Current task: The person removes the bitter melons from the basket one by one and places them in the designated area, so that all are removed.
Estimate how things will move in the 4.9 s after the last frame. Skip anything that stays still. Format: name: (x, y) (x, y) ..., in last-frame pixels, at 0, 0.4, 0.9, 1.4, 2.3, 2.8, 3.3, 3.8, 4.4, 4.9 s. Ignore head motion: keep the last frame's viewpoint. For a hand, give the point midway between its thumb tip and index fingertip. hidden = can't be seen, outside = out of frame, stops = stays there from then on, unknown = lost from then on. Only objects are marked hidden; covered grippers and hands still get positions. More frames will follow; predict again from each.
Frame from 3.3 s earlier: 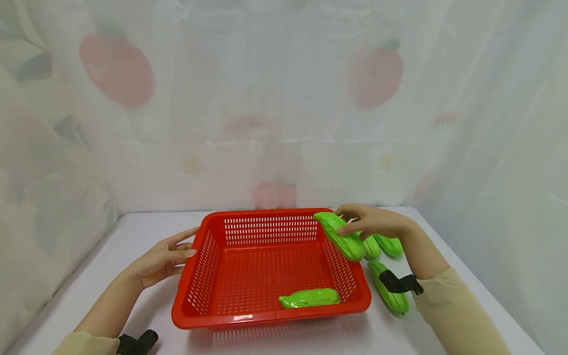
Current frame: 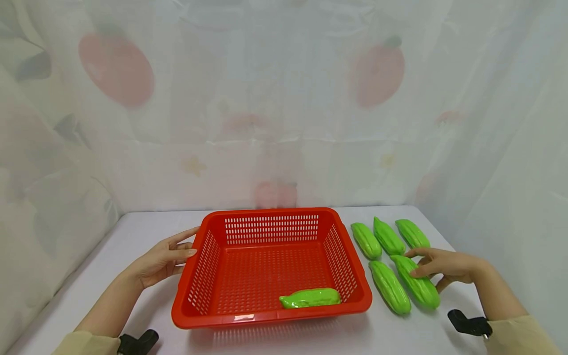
right hand: (405, 267) (410, 269) (412, 269) (411, 269) (410, 267) (406, 251) (381, 236) (362, 233) (335, 239) (314, 255)

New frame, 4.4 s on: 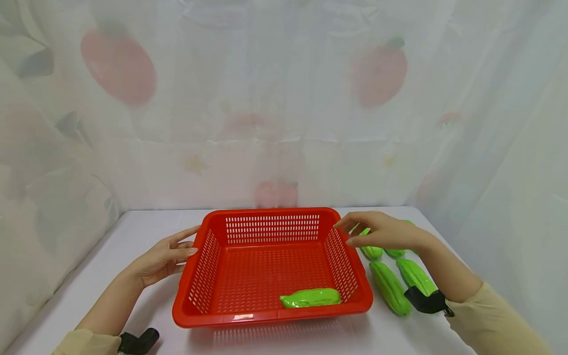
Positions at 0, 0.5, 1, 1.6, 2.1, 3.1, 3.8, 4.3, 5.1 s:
green bitter melon: (311, 298) (311, 298) (311, 298) (311, 298) (311, 298) (310, 298) (310, 298) (307, 296) (299, 275)
right hand: (335, 240) (315, 255) (297, 269) (289, 273) (288, 282) (293, 296) (298, 302) (294, 300) (286, 270)

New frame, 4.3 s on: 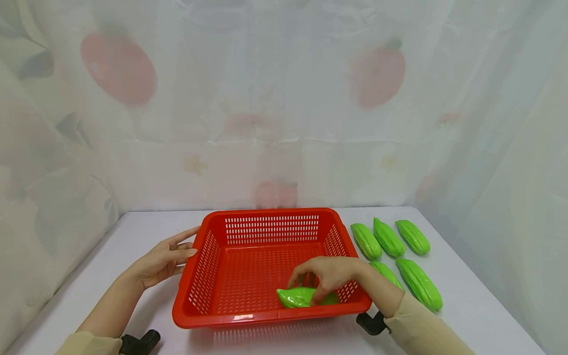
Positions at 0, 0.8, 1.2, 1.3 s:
green bitter melon: (307, 297) (299, 275) (299, 263) (299, 261)
right hand: (294, 300) (286, 270) (288, 255) (288, 254)

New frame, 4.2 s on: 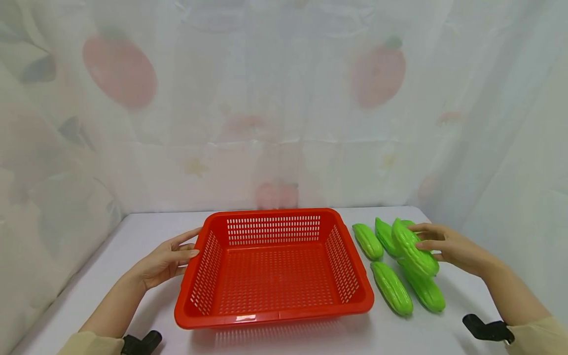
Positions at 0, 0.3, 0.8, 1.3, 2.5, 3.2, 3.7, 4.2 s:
green bitter melon: (414, 249) (427, 259) (442, 268) (449, 277) (450, 283) stops
right hand: (409, 237) (421, 245) (434, 256) (442, 267) stops

